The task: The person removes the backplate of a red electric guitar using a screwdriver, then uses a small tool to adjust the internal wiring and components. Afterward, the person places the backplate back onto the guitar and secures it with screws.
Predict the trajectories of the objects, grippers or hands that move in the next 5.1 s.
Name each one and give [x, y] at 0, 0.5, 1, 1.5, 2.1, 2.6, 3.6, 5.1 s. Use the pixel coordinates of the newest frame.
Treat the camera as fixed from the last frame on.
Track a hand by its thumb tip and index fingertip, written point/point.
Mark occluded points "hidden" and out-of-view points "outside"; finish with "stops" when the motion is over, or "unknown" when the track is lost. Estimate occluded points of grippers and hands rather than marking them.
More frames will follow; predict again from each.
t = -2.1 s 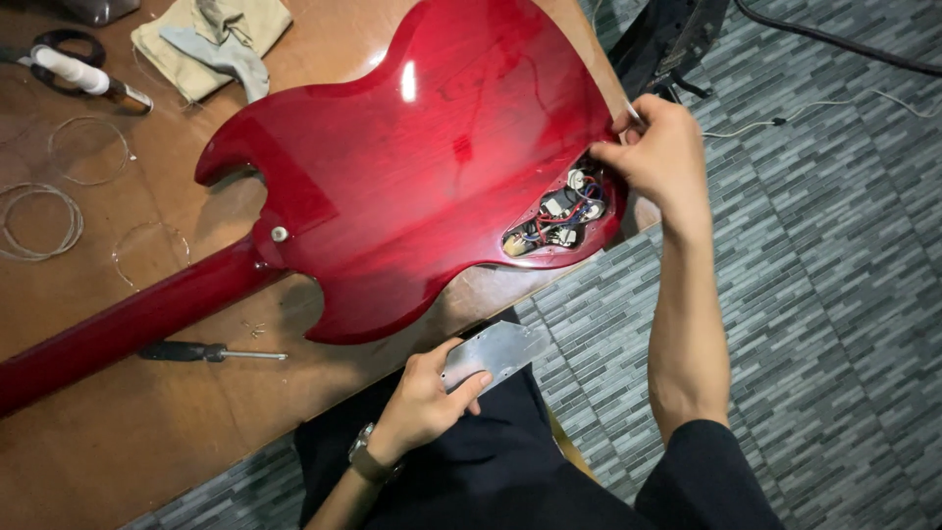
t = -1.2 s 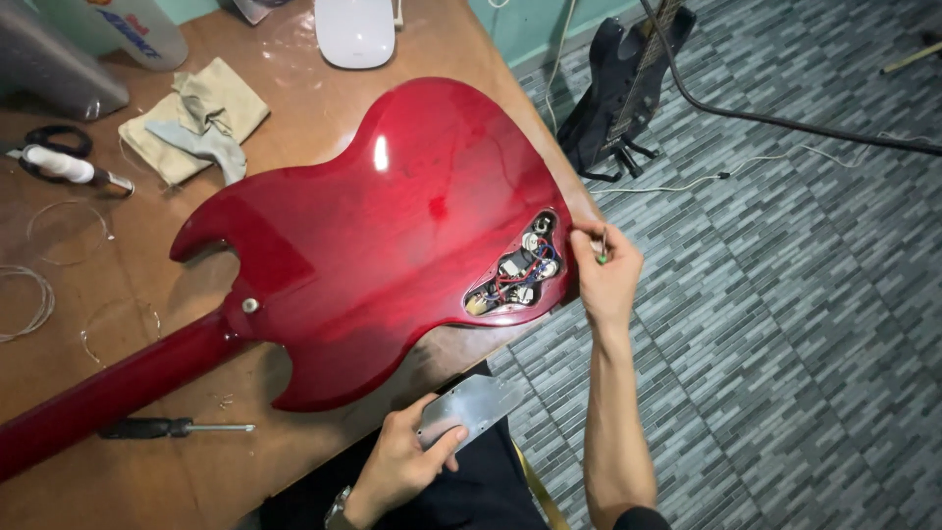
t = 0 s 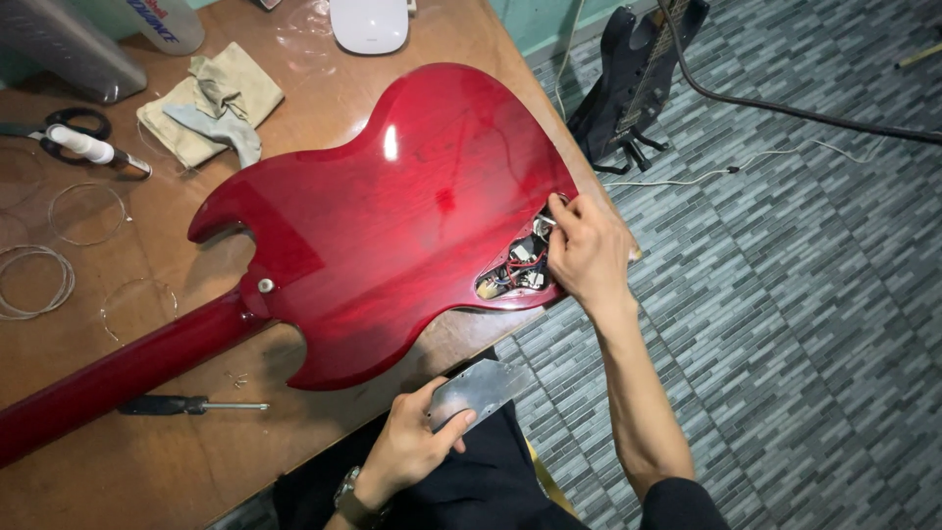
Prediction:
small green-handled screwdriver: hidden hidden [569, 178] [568, 214] [581, 219] [580, 242] [577, 292] [560, 262]
right hand: [566, 223]/[551, 204] [581, 203]/[579, 205] [554, 201]/[556, 188] [588, 218]/[551, 188] [585, 216]/[557, 199] [623, 247]/[606, 260] [564, 287]/[557, 275] [544, 280]/[559, 280]

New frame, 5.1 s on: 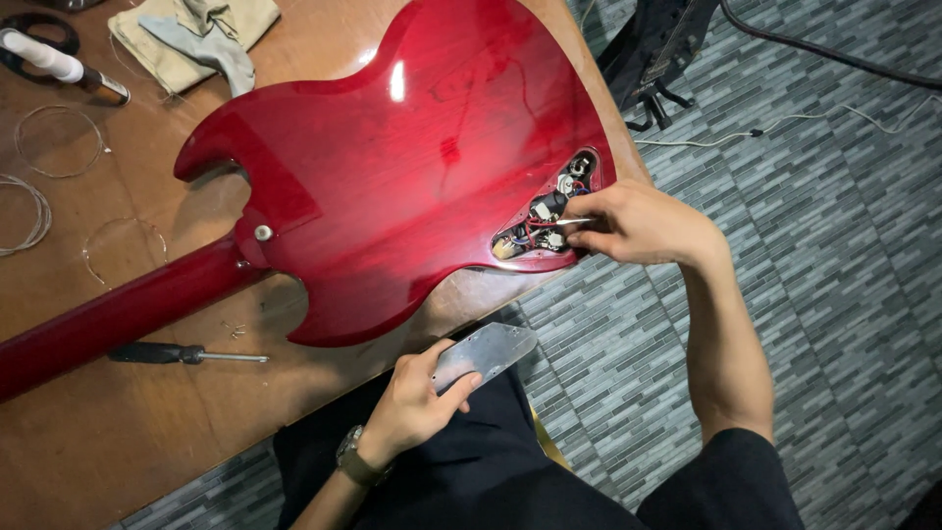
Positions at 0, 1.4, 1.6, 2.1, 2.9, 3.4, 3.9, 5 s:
small green-handled screwdriver: [586, 221] [609, 298] [609, 284] [609, 250] [609, 201] [601, 204] [524, 272] [556, 211]
right hand: [567, 240]/[584, 241] [564, 297]/[579, 239] [541, 302]/[557, 249] [568, 277]/[580, 227] [580, 190]/[589, 157] [558, 201]/[594, 149] [485, 283]/[514, 219] [581, 181]/[585, 182]

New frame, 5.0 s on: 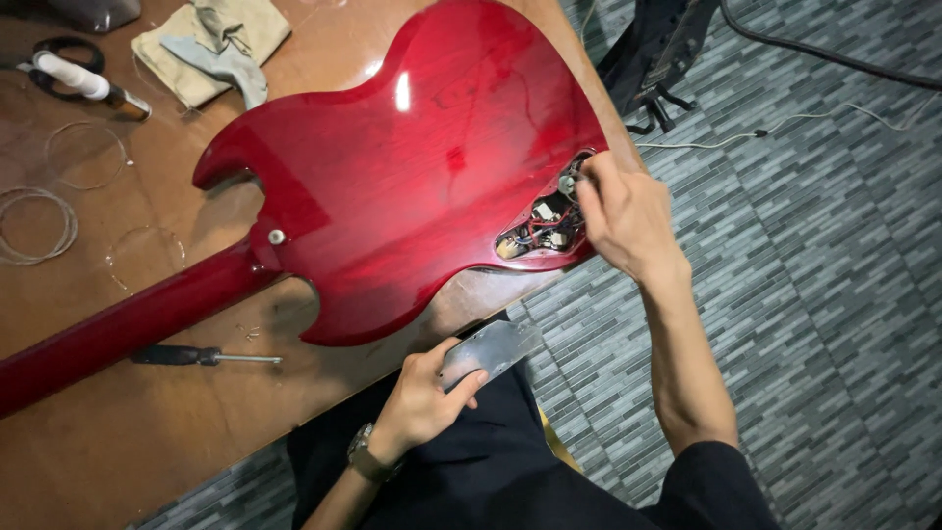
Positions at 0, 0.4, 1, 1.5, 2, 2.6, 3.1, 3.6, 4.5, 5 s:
small green-handled screwdriver: [559, 211] [570, 189] [564, 215] [518, 262] [567, 290] [515, 309] [513, 307] [520, 317] hidden hidden
right hand: [583, 181]/[587, 182] [551, 178]/[556, 176] [536, 192]/[572, 181] [495, 241]/[519, 242] [540, 271]/[528, 263] [528, 288]/[507, 251] [521, 274]/[508, 258] [550, 288]/[506, 256] [540, 273]/[569, 249] [556, 293]/[566, 251]

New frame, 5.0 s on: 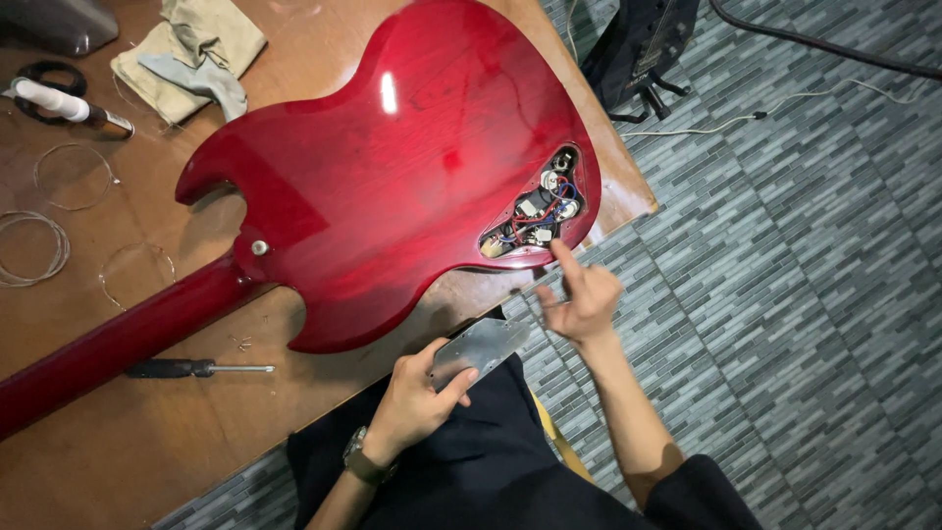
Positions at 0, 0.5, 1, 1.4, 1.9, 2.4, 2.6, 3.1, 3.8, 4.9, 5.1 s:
black and silver Epiphone backplate: [478, 350] [478, 351] [478, 350] [477, 351] [477, 351] [477, 353] [478, 352] [477, 352] [479, 351] [500, 319] [519, 302]
small green-handled screwdriver: hidden [597, 140] [583, 131] [581, 130] [606, 136] [612, 139] [612, 140] [613, 143] [588, 134] [579, 308] [614, 303]
left hand: [477, 372]/[468, 358] [471, 374]/[464, 351] [475, 374]/[467, 351] [474, 374]/[464, 348] [475, 374]/[461, 343] [475, 375]/[465, 356] [475, 373]/[465, 357] [476, 373]/[468, 358] [477, 372]/[473, 359] [481, 344]/[486, 320] [436, 325]/[440, 297]
right hand: [542, 290]/[549, 247] [570, 155]/[585, 141] [570, 163]/[587, 151] [571, 162]/[592, 158] [573, 157]/[583, 154] [572, 156]/[583, 149] [573, 157]/[584, 148] [573, 156]/[587, 150] [569, 163]/[593, 157] [528, 319]/[522, 300] [561, 303]/[563, 294]

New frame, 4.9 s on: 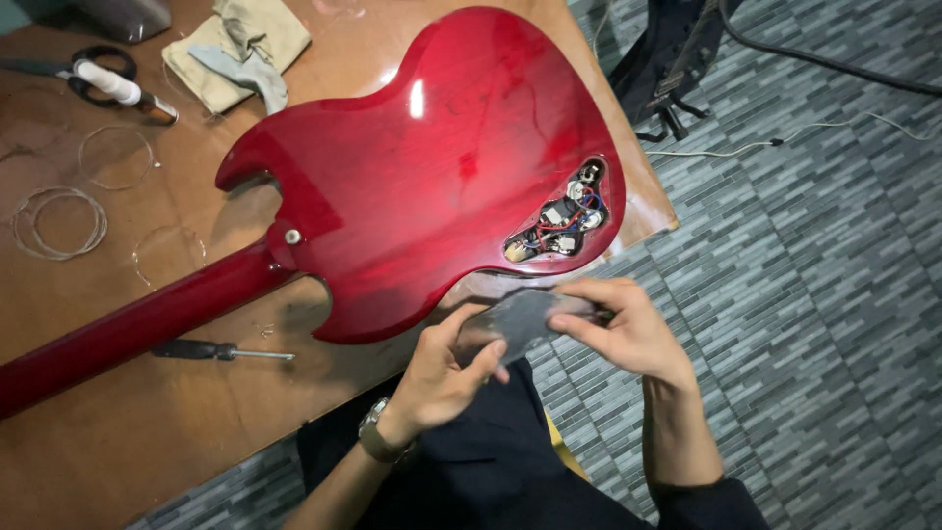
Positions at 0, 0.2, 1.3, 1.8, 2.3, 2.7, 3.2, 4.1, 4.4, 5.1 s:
black and silver Epiphone backplate: [523, 319] [542, 304] [608, 340] [613, 334] [607, 332] [602, 330] [598, 326] stops
small green-handled screwdriver: [601, 314] [634, 311] [683, 347] [688, 345] [681, 340] [676, 339] [673, 336] stops
left hand: [503, 343]/[509, 320] [461, 321]/[466, 294] [555, 318]/[546, 262] [558, 247]/[556, 222] [517, 231]/[541, 219] [528, 245]/[549, 225] [548, 250]/[565, 229] [531, 228]/[560, 213] [556, 230]/[560, 225] [562, 223]/[563, 217]
right hand: [550, 322]/[545, 302] [582, 309]/[584, 300] [627, 321]/[633, 317] [635, 317]/[640, 316] [633, 316]/[637, 313] [628, 315]/[631, 311] [627, 313]/[630, 306] [629, 310]/[631, 308] [629, 308]/[630, 305] [622, 306]/[623, 305]

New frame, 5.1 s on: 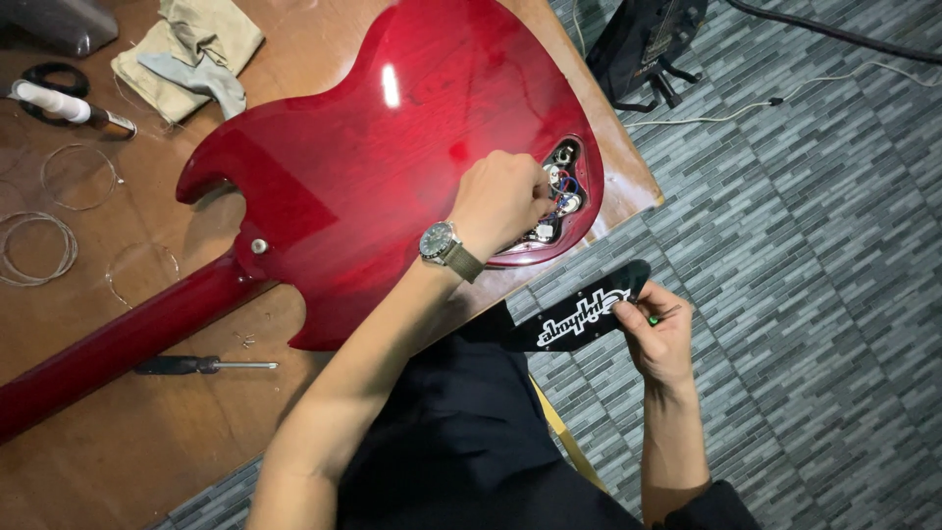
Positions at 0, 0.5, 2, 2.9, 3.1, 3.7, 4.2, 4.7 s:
black and silver Epiphone backplate: [578, 314] [577, 313] [536, 206] [540, 201] [542, 199] [536, 207] [540, 209] [509, 213]
left hand: [542, 209]/[542, 203] [551, 209]/[569, 191] [500, 260]/[499, 237] [556, 258]/[549, 222] [559, 255]/[535, 201] [497, 278]/[501, 250] [486, 287]/[488, 253] [465, 307]/[425, 257]
right hand: [604, 293]/[606, 292] [603, 293]/[605, 292] [566, 185]/[582, 159] [559, 181]/[572, 158] [561, 183]/[572, 158] [581, 185]/[571, 170] [544, 257]/[550, 216] [490, 215]/[488, 179]

